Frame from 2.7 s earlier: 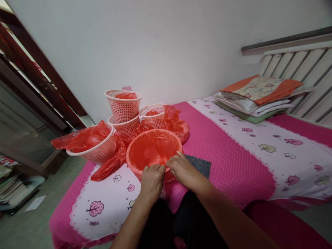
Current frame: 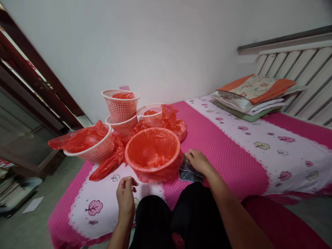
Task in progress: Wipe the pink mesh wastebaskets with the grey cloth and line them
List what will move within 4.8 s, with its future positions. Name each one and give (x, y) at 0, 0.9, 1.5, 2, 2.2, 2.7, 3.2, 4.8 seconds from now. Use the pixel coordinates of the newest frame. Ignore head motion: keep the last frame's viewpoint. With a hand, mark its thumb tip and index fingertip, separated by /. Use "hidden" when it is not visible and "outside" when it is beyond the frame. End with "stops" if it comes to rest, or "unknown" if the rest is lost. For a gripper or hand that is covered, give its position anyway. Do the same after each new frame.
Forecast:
pink mesh basket lined with a red bag: (153, 154) (153, 154) (180, 129) (226, 122) (225, 126) (210, 129) (201, 129) (201, 129)
left hand: (133, 176)/(133, 181) (129, 172)/(128, 166) (150, 207)/(151, 204) (150, 208)/(151, 204) (151, 208)/(151, 204) (151, 207)/(151, 204) (152, 207)/(151, 203) (150, 200)/(150, 198)
right hand: (183, 155)/(186, 160) (174, 151)/(173, 153) (211, 134)/(209, 132) (243, 130)/(249, 132) (239, 131)/(244, 136) (220, 126)/(224, 133) (208, 125)/(211, 132) (173, 200)/(172, 198)

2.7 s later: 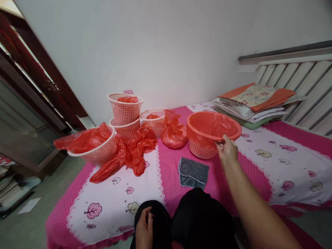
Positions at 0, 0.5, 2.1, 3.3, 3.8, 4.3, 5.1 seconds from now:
pink mesh basket lined with a red bag: (212, 134) (203, 134) stops
left hand: (151, 212)/(151, 208) (152, 212)/(151, 208) (150, 204)/(150, 203) (101, 221)/(102, 212) (133, 183)/(134, 186) (120, 183)/(123, 184) (152, 146)/(150, 149)
right hand: (222, 132)/(225, 139) (210, 131)/(213, 137) (174, 205)/(173, 203) (173, 201)/(173, 202) (176, 203)/(175, 200) (184, 191)/(181, 191) (168, 172)/(165, 172)

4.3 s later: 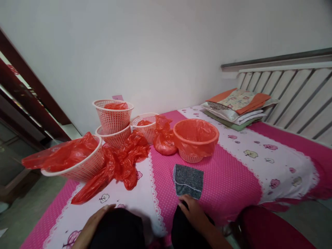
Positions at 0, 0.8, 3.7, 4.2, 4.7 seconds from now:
pale pink mesh basket: (113, 116) (113, 116) (163, 182) (164, 181) (160, 176)
bunch of loose red plastic bags: (117, 165) (117, 165) (120, 167) (115, 176) (109, 187)
crumpled red plastic bag: (116, 107) (116, 107) (160, 180) (161, 179) (158, 177)
left hand: (109, 203)/(112, 204) (144, 156)/(142, 158) (135, 159)/(124, 148) unknown
right hand: (180, 202)/(177, 202) (163, 182)/(160, 181) (183, 170)/(183, 160) (183, 171)/(184, 161) (179, 168)/(179, 158)

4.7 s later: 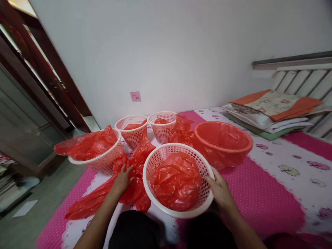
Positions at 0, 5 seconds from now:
pale pink mesh basket: (162, 126) (98, 116)
left hand: (133, 176)/(132, 166) (103, 127)/(97, 122)

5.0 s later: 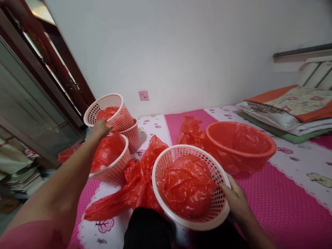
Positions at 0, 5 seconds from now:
pale pink mesh basket: (191, 187) (184, 180)
left hand: (113, 126)/(107, 121) (166, 124)/(163, 127)
right hand: (219, 181)/(216, 170) (223, 144)/(221, 143)

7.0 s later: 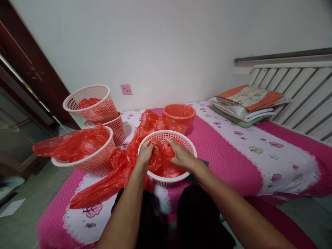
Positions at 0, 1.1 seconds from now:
right hand: (169, 157)/(163, 140) (157, 161)/(159, 157)

